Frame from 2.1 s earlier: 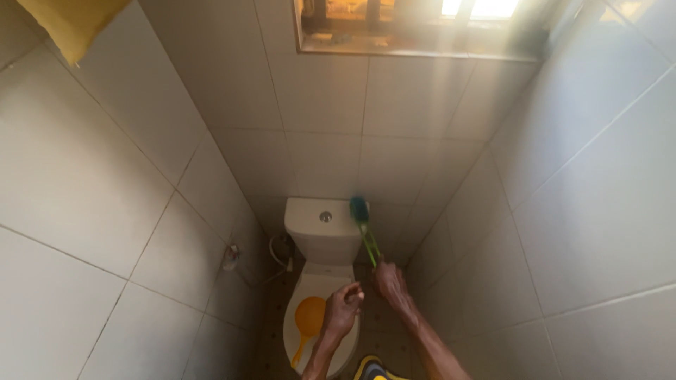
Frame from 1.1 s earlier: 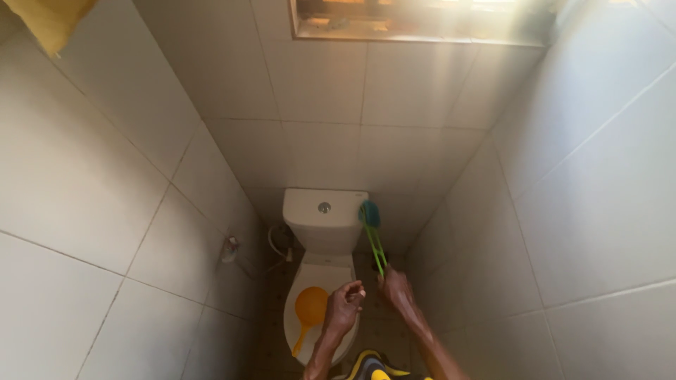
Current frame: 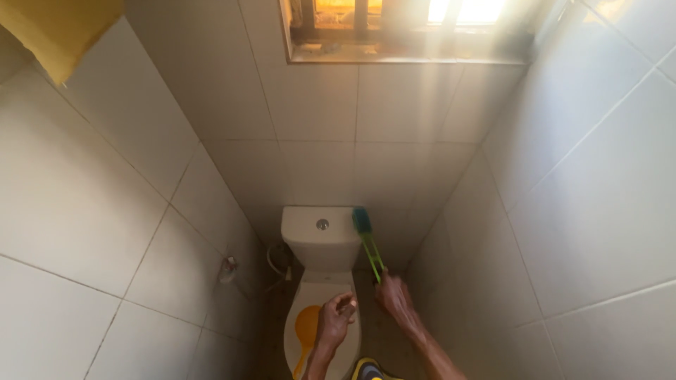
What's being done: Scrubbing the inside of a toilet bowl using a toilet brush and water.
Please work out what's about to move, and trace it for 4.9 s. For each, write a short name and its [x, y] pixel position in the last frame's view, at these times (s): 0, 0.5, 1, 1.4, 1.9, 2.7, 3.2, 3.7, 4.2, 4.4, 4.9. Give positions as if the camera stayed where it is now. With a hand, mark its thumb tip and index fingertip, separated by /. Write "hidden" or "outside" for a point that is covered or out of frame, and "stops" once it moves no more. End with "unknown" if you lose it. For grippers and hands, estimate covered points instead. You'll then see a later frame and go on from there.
green toilet brush with blue bristles: [369, 243] [365, 255] [354, 254] [351, 249] [348, 239] [347, 261] [351, 258] [329, 231] [324, 247] [318, 234] [325, 237]
left hand: [356, 298]/[351, 293] [357, 299]/[352, 296] [363, 287]/[357, 283] [366, 283]/[357, 280] [363, 273]/[357, 273] [368, 297]/[358, 295] [358, 290]/[357, 294] [329, 285]/[323, 281] [330, 294]/[324, 293] stops
right hand: [381, 278]/[382, 280] [383, 293]/[384, 295] [366, 285]/[363, 292] [365, 283]/[365, 295] [362, 275]/[355, 284] [361, 301]/[361, 309] [362, 313]/[360, 306] [338, 280]/[346, 266] [349, 295]/[351, 271] [338, 280]/[340, 259] [349, 283]/[349, 264]

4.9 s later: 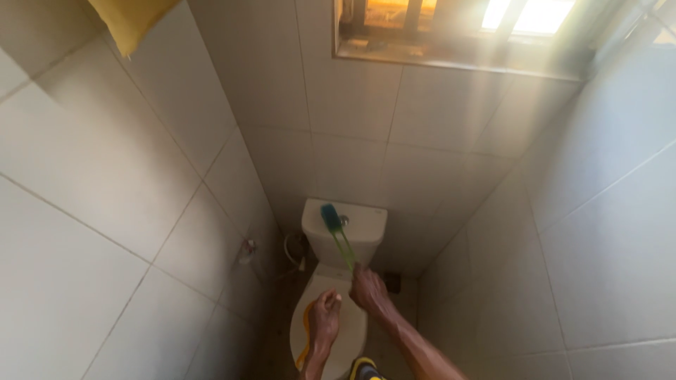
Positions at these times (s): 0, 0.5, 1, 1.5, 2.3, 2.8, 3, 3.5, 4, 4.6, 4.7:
green toilet brush with blue bristles: [339, 235] [345, 240] [348, 238] [343, 240] [354, 243] [357, 255] [362, 250] [358, 247] [339, 257] [360, 262] [359, 260]
left hand: [340, 291]/[331, 290] [339, 295]/[332, 289] [345, 298]/[339, 289] [343, 301]/[338, 293] [339, 299]/[335, 291] [345, 298]/[341, 290] [344, 298]/[341, 290] [343, 295]/[339, 288] [355, 299]/[350, 291] [350, 299]/[346, 296] [346, 298]/[343, 296]
right hand: [358, 283]/[359, 265] [366, 289]/[366, 273] [368, 287]/[371, 265] [367, 291]/[368, 285] [381, 283]/[381, 282] [390, 292]/[390, 290] [400, 292]/[392, 268] [403, 286]/[391, 268] [379, 291]/[365, 270] [389, 289]/[382, 284] [386, 284]/[383, 284]

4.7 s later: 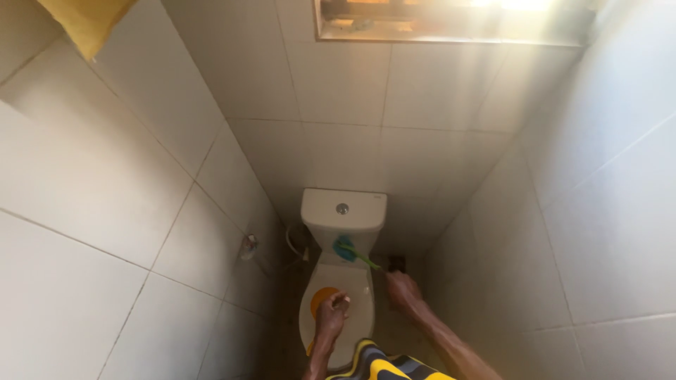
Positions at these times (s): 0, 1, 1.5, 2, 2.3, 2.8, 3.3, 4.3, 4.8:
green toilet brush with blue bristles: [359, 255] [383, 249] [385, 242] [372, 241] [372, 245] [358, 259] [357, 242] [356, 252] [364, 247]
orange plastic water scoop: [320, 304] [320, 304] [320, 304] [332, 285] [323, 286] [315, 301] [308, 285] [302, 284] [296, 285]
left hand: [348, 295]/[345, 293] [335, 290]/[332, 288] [331, 315]/[323, 311] [333, 330]/[324, 330] [325, 319]/[323, 329] [316, 338]/[312, 340] [305, 323]/[301, 326] [297, 319]/[292, 322] [292, 323]/[286, 324]
right hand: [388, 279]/[385, 279] [416, 266]/[416, 267] [424, 268]/[423, 266] [410, 265]/[404, 256] [413, 271]/[402, 257] [398, 267]/[401, 273] [396, 255]/[402, 262] [384, 263]/[399, 270] [402, 249]/[410, 257]

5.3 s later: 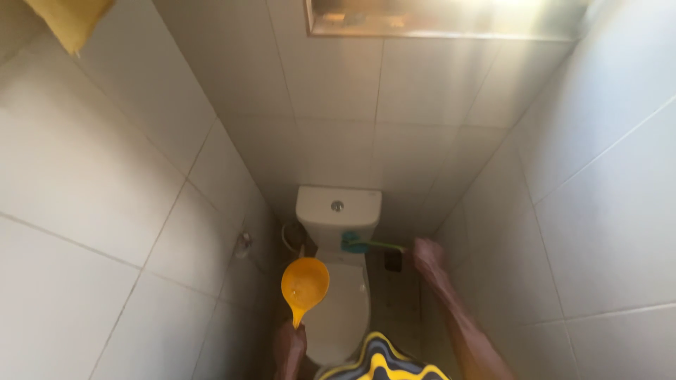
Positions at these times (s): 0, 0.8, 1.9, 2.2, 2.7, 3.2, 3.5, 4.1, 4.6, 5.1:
green toilet brush with blue bristles: [371, 244] [369, 245] [370, 244] [382, 243] [358, 249] [347, 253] [373, 252] [355, 243] [334, 237] [341, 240]
right hand: [412, 244]/[419, 252] [408, 247]/[409, 254] [397, 243]/[403, 249] [415, 249]/[422, 252] [395, 254]/[398, 259] [382, 256]/[385, 257] [394, 268]/[397, 270] [395, 261]/[395, 261] [368, 252]/[370, 252] [385, 257]/[389, 257]

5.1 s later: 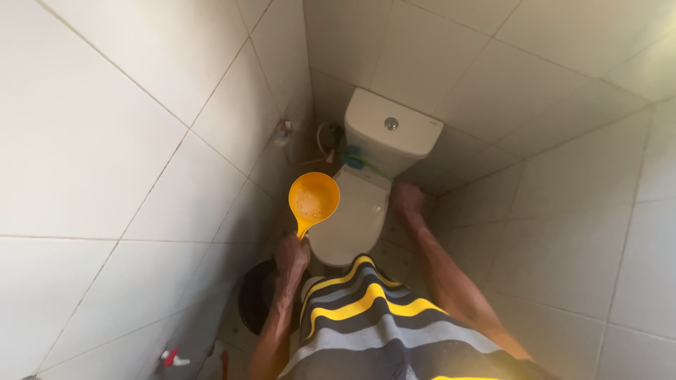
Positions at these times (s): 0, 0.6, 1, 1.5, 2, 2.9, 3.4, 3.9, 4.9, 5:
green toilet brush with blue bristles: [368, 165] [400, 193] [424, 202] [430, 213] [425, 206] [422, 208] [418, 208] [427, 218] [433, 228] [435, 228]
orange plastic water scoop: [313, 199] [326, 184] [359, 132] [371, 122] [378, 122] [388, 131] [407, 130] [410, 131] [387, 166] [386, 164]
left hand: [307, 236]/[300, 239] [316, 214]/[310, 215] [344, 148]/[342, 147] [368, 102]/[364, 102] [372, 109]/[366, 107] [386, 118]/[381, 114] [406, 118]/[403, 113] [403, 114]/[398, 117] [385, 150]/[381, 150] [382, 154]/[377, 153]
right hand: [406, 196]/[410, 198] [426, 237]/[429, 240] [454, 248]/[455, 249] [460, 266]/[457, 266] [457, 255]/[453, 255] [452, 252]/[448, 252] [448, 250]/[444, 249] [455, 263]/[451, 261] [462, 268]/[461, 268] [463, 268]/[461, 272]

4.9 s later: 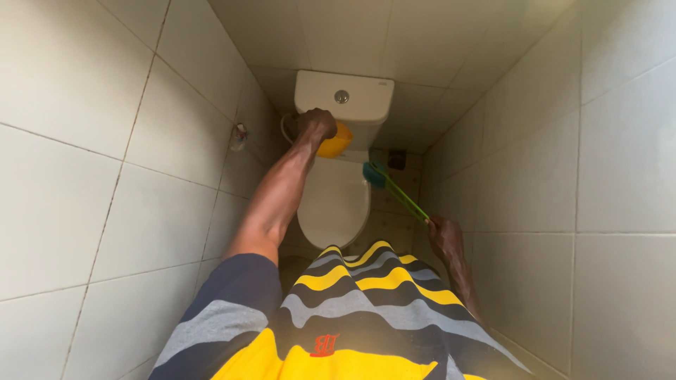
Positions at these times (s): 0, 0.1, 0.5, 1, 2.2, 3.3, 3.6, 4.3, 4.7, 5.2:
green toilet brush with blue bristles: [392, 188] [394, 188] [390, 189] [398, 196] [388, 164] [349, 146] [324, 124] [363, 153] [362, 159] [343, 164]
orange plastic water scoop: [334, 140] [331, 139] [314, 163] [324, 147] [307, 186] [295, 201] [298, 200] [293, 205] [294, 206] [294, 210]
left hand: [326, 125]/[324, 126] [323, 130]/[320, 130] [317, 142]/[314, 142] [326, 145]/[321, 144] [300, 206]/[295, 208] [294, 227]/[292, 230] [294, 225]/[293, 227] [293, 231]/[289, 235] [290, 233]/[288, 236] [291, 236]/[289, 239]
right hand: [427, 219]/[428, 219] [428, 219]/[429, 222] [427, 217]/[427, 220] [431, 227]/[431, 230] [435, 189]/[433, 183] [407, 189]/[398, 183] [363, 183]/[367, 182] [406, 180]/[411, 183] [390, 190]/[394, 191] [378, 193]/[382, 195]

